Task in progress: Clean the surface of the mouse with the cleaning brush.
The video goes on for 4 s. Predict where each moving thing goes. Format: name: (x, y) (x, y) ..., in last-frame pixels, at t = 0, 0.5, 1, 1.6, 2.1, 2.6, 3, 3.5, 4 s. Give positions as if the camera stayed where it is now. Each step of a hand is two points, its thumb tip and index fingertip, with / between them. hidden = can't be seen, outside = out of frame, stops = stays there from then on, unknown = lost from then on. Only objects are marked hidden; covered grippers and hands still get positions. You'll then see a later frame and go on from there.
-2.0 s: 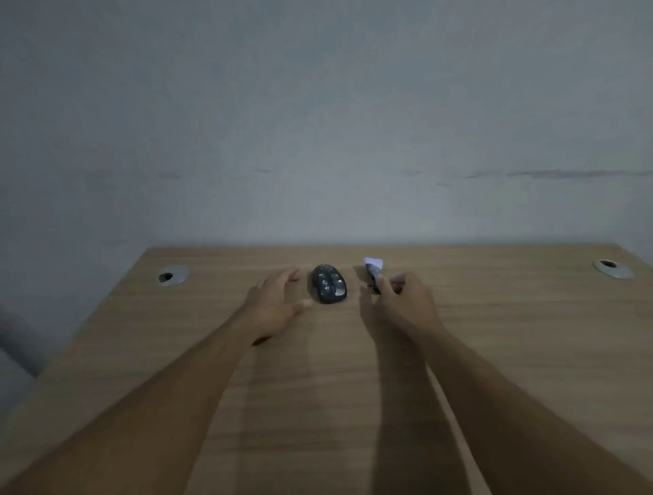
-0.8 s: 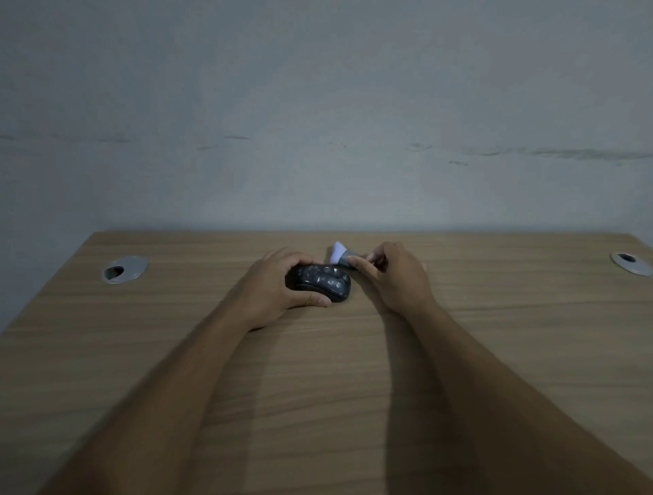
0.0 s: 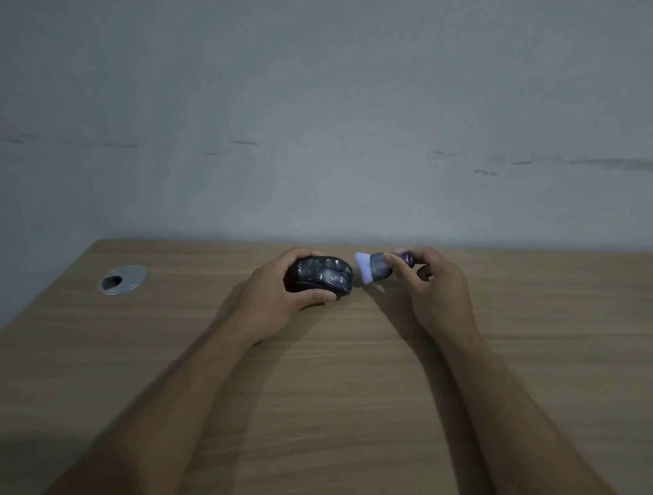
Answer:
cleaning brush with dark handle and lavender bristles: (383, 265) (359, 258) (370, 251) (369, 264) (363, 251) (362, 263) (364, 261) (358, 260) (362, 267)
right hand: (391, 259)/(393, 260) (370, 252)/(374, 236) (382, 248)/(387, 233) (379, 254)/(384, 258) (373, 245)/(380, 249) (370, 251)/(376, 257) (374, 248)/(380, 257) (371, 252)/(378, 257) (375, 256)/(381, 261)

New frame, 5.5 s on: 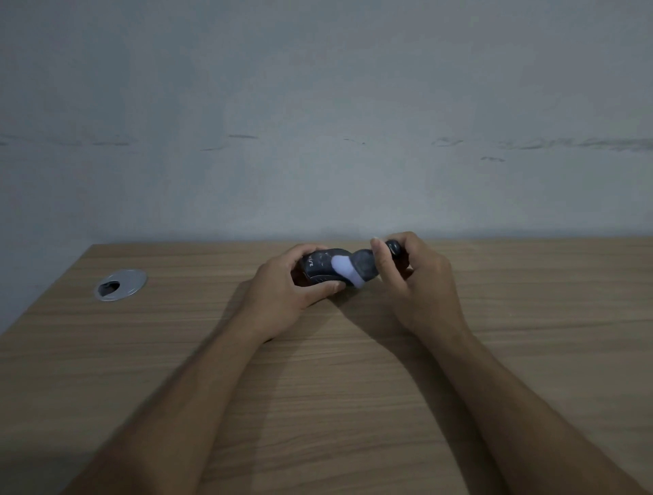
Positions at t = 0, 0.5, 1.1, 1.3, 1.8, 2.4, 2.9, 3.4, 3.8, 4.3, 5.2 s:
cleaning brush with dark handle and lavender bristles: (365, 262) (382, 262) (382, 269) (376, 263) (372, 258) (378, 253) (372, 250) (367, 243) (353, 251) (348, 250) (345, 260)
right hand: (379, 246)/(382, 256) (393, 245)/(399, 257) (391, 246)/(402, 263) (386, 243)/(395, 260) (383, 243)/(387, 254) (390, 240)/(392, 247) (387, 239)/(389, 243) (379, 234)/(384, 235) (363, 242)/(369, 240) (363, 240)/(367, 237) (356, 245)/(365, 246)

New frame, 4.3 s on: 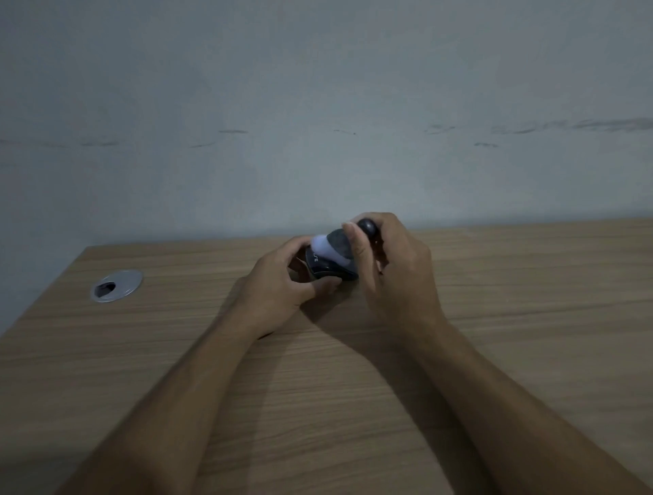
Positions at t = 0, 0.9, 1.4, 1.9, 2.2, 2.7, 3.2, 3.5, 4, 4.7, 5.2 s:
black computer mouse: (328, 264) (323, 259) (323, 256) (322, 253) (322, 258) (314, 248) (333, 259) (332, 263) (328, 259) (321, 243) (325, 247)
cleaning brush with dark handle and lavender bristles: (342, 241) (339, 251) (347, 242) (356, 240) (329, 244) (353, 247) (369, 238) (358, 243) (354, 243) (370, 238) (373, 239)
left hand: (339, 281)/(329, 242) (330, 281)/(328, 245) (331, 269)/(321, 245) (329, 262)/(317, 244) (331, 265)/(320, 247) (324, 262)/(316, 236) (331, 283)/(334, 233) (326, 283)/(335, 230) (326, 280)/(330, 228) (325, 266)/(312, 225) (329, 270)/(317, 227)
right hand: (355, 230)/(361, 227) (349, 235)/(359, 236) (359, 230)/(364, 230) (368, 231)/(372, 231) (348, 238)/(350, 233) (370, 235)/(371, 239) (383, 226)/(382, 231) (372, 226)/(372, 233) (369, 227)/(369, 233) (386, 226)/(386, 235) (387, 229)/(385, 240)

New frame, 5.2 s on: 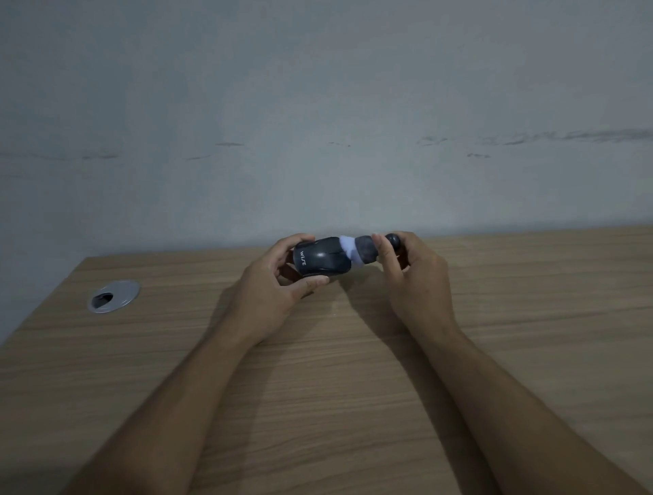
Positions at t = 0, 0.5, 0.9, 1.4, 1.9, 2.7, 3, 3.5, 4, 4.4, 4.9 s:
black computer mouse: (321, 256) (311, 255) (304, 250) (309, 255) (315, 247) (316, 251) (312, 250) (305, 246) (309, 252) stops
cleaning brush with dark handle and lavender bristles: (368, 248) (344, 243) (326, 266) (322, 275) (338, 253) (330, 260) (326, 255) (343, 248) (343, 241) (324, 248) (321, 245)
left hand: (325, 279)/(313, 236) (312, 281)/(312, 239) (278, 287)/(303, 238) (292, 287)/(308, 239) (318, 271)/(310, 227) (317, 281)/(317, 246) (321, 274)/(311, 245) (317, 264)/(301, 239) (321, 263)/(307, 244) (320, 263)/(305, 247) (328, 260)/(305, 246)
right hand: (382, 238)/(380, 249) (362, 237)/(361, 237) (335, 255)/(341, 257) (326, 267)/(333, 265) (355, 244)/(355, 246) (348, 249)/(350, 249) (345, 249)/(348, 246) (358, 246)/(358, 242) (359, 242)/(361, 235) (341, 250)/(344, 238) (337, 252)/(339, 237)

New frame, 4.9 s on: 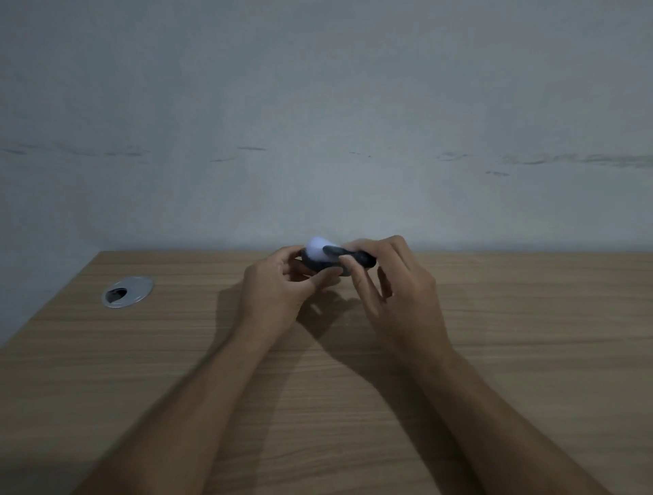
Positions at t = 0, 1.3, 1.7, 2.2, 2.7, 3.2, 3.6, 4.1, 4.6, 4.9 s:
black computer mouse: (324, 261) (323, 255) (324, 255) (322, 252) (344, 262) (350, 270) (354, 272) (356, 266) (354, 251) (330, 241)
cleaning brush with dark handle and lavender bristles: (339, 254) (360, 245) (353, 254) (357, 263) (379, 240) (384, 243) (388, 242) (387, 230) (395, 213) (387, 215)
left hand: (344, 269)/(321, 254) (327, 263)/(320, 248) (326, 264)/(321, 247) (328, 269)/(314, 241) (335, 280)/(341, 231) (336, 284)/(347, 237) (334, 288)/(348, 240) (341, 283)/(349, 235) (340, 273)/(342, 227) (331, 264)/(318, 229)
right hand: (355, 262)/(357, 247) (374, 252)/(375, 240) (369, 256)/(372, 247) (374, 258)/(377, 256) (387, 232)/(391, 232) (389, 222)/(392, 232) (387, 221)/(394, 227) (401, 206)/(398, 220) (407, 199)/(405, 207) (405, 199)/(398, 213)

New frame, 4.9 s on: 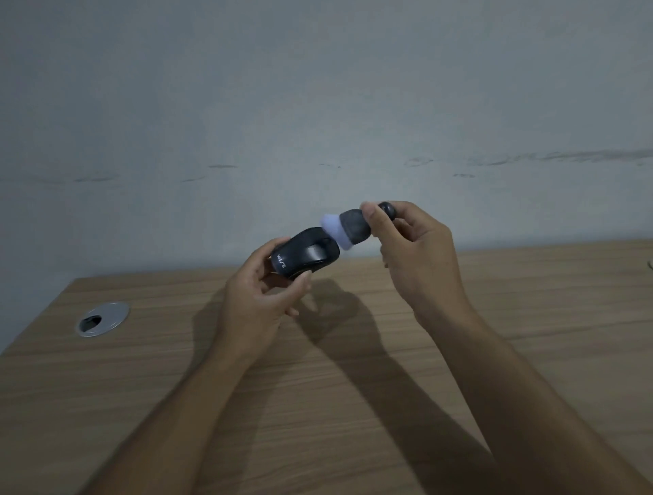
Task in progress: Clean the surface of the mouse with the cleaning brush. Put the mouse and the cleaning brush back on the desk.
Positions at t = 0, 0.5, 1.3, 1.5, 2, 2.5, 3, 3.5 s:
black computer mouse: (305, 253) (311, 262) (312, 255) (309, 253) (317, 247) (316, 241) (312, 240) (304, 273)
cleaning brush with dark handle and lavender bristles: (356, 225) (334, 247) (338, 227) (327, 240) (352, 214) (366, 207) (361, 221) (354, 252)
left hand: (307, 275)/(292, 242) (308, 280)/(300, 259) (302, 249)/(325, 269) (301, 248)/(330, 270) (307, 244)/(335, 267) (316, 258)/(305, 242) (311, 266)/(302, 234) (310, 287)/(297, 270)
right hand: (372, 208)/(367, 222) (350, 227)/(350, 244) (353, 226)/(351, 225) (344, 224)/(342, 234) (358, 209)/(360, 210) (384, 185)/(379, 199) (373, 196)/(372, 208) (360, 240)/(361, 247)

